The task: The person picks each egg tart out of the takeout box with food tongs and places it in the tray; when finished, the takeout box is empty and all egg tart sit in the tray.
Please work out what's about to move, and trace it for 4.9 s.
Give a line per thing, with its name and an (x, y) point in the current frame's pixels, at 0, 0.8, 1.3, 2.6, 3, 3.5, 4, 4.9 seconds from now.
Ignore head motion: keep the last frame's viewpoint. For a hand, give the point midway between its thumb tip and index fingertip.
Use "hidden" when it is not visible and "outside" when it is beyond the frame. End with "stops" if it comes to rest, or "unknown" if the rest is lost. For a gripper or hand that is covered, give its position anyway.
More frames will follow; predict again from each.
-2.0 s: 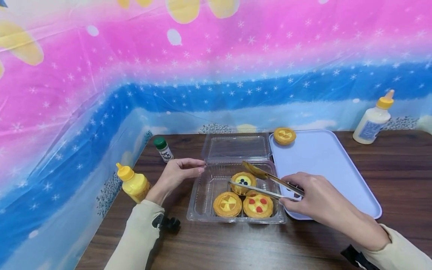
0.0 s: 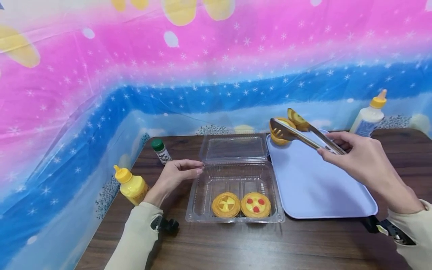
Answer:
metal food tongs: (307, 136) (325, 134) (327, 138) (327, 136) (308, 140) (284, 160) (267, 177) (258, 195)
egg tart with blueberries: (283, 128) (305, 129) (309, 133) stops
right hand: (312, 143) (327, 142) (328, 145) (329, 144) (313, 148) (290, 166) (272, 180) (262, 194)

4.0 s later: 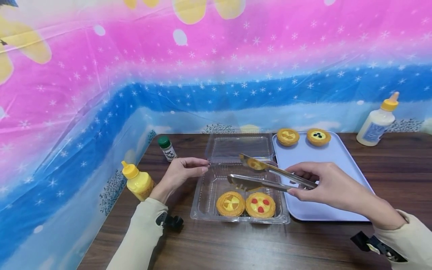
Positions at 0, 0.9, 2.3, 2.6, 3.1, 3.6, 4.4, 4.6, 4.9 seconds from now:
metal food tongs: (273, 178) (263, 195) (259, 201) (259, 200) (262, 194) (274, 178) (310, 153) (316, 149) (320, 147)
egg tart with yellow fruit wedges: (231, 205) (231, 205) (231, 205) (230, 203) (232, 196) (242, 178) (277, 149) (283, 145) (289, 142)
right hand: (278, 181) (268, 195) (263, 199) (263, 198) (266, 193) (280, 181) (315, 160) (320, 157) (323, 154)

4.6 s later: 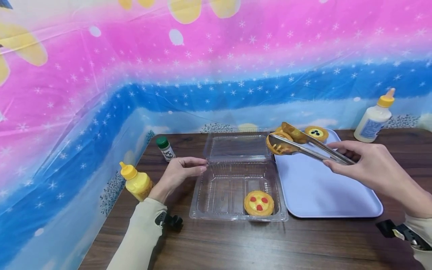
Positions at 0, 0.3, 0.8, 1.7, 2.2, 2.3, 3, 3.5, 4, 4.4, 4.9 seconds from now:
metal food tongs: (313, 147) (317, 145) (319, 147) (315, 153) (315, 152) (316, 150) (313, 159) (302, 177) (293, 189) (288, 193) (287, 193)
egg tart with yellow fruit wedges: (280, 143) (287, 140) (292, 143) (291, 150) stops
right hand: (317, 154) (320, 151) (320, 154) (318, 158) (319, 158) (321, 157) (317, 163) (304, 178) (295, 187) (289, 191) (288, 191)

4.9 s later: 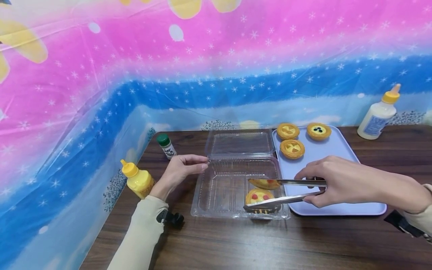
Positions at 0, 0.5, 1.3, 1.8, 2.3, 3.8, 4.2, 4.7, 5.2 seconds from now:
metal food tongs: (289, 191) (288, 191) (288, 186) (296, 177) (313, 166) (354, 148) (355, 149) (353, 151) (357, 148)
egg tart with red berries: (260, 201) (260, 200) (259, 195) (260, 182) (273, 168) (322, 145) (324, 146) stops
right hand: (290, 189) (288, 191) (290, 186) (299, 177) (318, 169) (360, 154) (358, 155) (355, 157) (361, 154)

